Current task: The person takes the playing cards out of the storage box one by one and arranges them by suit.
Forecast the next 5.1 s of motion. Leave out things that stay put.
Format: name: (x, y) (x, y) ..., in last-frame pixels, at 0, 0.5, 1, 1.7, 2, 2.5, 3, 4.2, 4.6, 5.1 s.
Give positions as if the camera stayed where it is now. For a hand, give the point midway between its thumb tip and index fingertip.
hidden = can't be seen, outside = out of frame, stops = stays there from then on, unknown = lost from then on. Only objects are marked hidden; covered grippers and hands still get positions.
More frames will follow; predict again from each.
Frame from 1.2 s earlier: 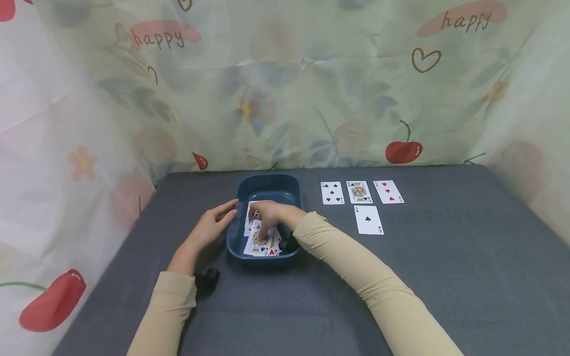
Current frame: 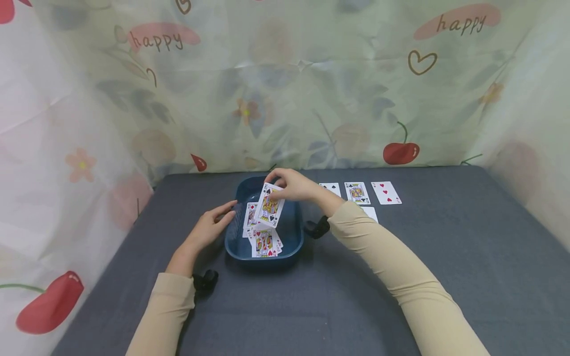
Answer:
king of spades card: (270, 205) (298, 196) (320, 197) (338, 207) (339, 214) (337, 217) stops
right hand: (268, 190) (295, 182) (316, 183) (331, 193) (331, 200) (330, 203) (330, 205) (304, 192) (275, 193) (254, 203)

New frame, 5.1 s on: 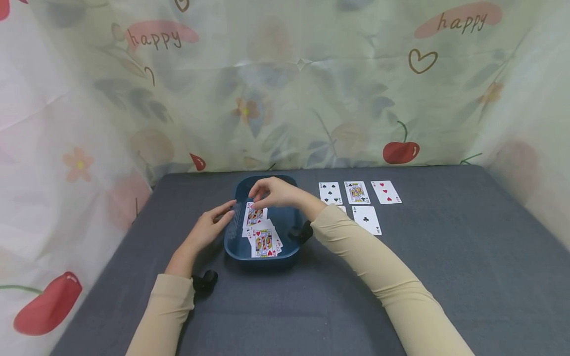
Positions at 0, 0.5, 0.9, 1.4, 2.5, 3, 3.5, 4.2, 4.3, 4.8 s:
king of hearts card: (264, 242) (264, 242) (264, 244) (264, 244) (273, 215) (302, 200) (344, 196) (393, 207) (398, 211) (402, 217)
right hand: (253, 203) (253, 219) (256, 231) (257, 233) (265, 197) (292, 183) (335, 180) (381, 192) (383, 195) (386, 202)

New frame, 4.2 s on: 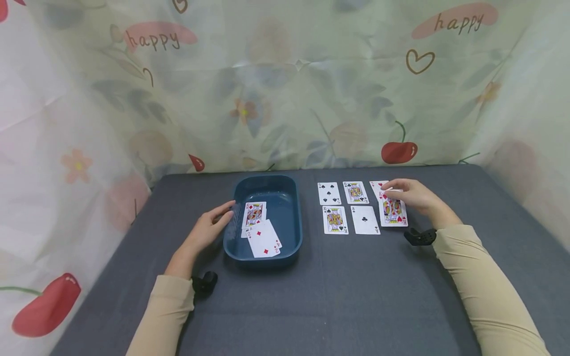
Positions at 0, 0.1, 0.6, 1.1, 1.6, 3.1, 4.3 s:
king of hearts card: (392, 207) (396, 211) (400, 216) stops
right hand: (379, 192) (382, 195) (384, 201) (384, 202) (385, 199) (289, 194) (251, 220)

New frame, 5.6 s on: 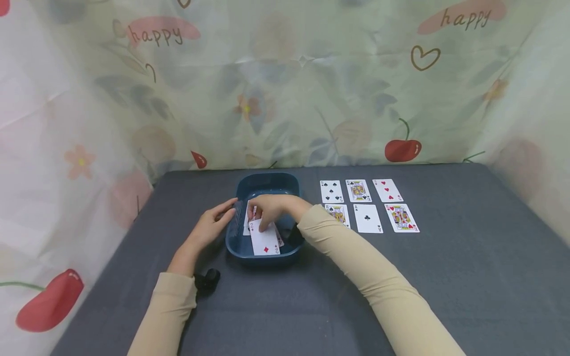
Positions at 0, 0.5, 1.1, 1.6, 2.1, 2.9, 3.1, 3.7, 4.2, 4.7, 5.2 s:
two of diamonds card: (265, 237) (265, 220) (316, 194) (355, 187) (400, 185) (428, 188) (427, 187) (419, 184) (415, 188) stops
right hand: (257, 223) (261, 202) (310, 178) (355, 173) (397, 171) (421, 174) (420, 175) (419, 172) (416, 178) (416, 178) (381, 167)

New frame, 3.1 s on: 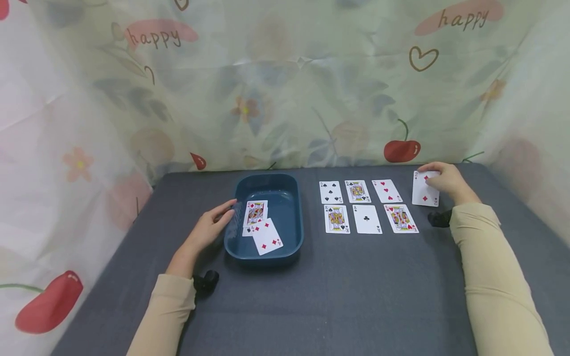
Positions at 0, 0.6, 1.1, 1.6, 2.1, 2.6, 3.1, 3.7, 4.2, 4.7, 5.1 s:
two of diamonds card: (426, 188) (418, 184) (413, 189) stops
right hand: (420, 176) (418, 173) (415, 178) (415, 178) (379, 168) (319, 177) (271, 190) (253, 205) (258, 221) (261, 225) (260, 219)

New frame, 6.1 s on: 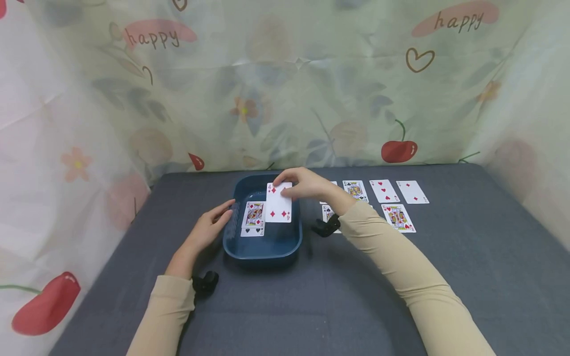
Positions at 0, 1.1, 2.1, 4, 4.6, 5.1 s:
four of diamonds card: (279, 202) (330, 199) (403, 202) (429, 220) stops
right hand: (279, 190) (330, 187) (398, 188) (419, 203) (361, 196) (306, 195)

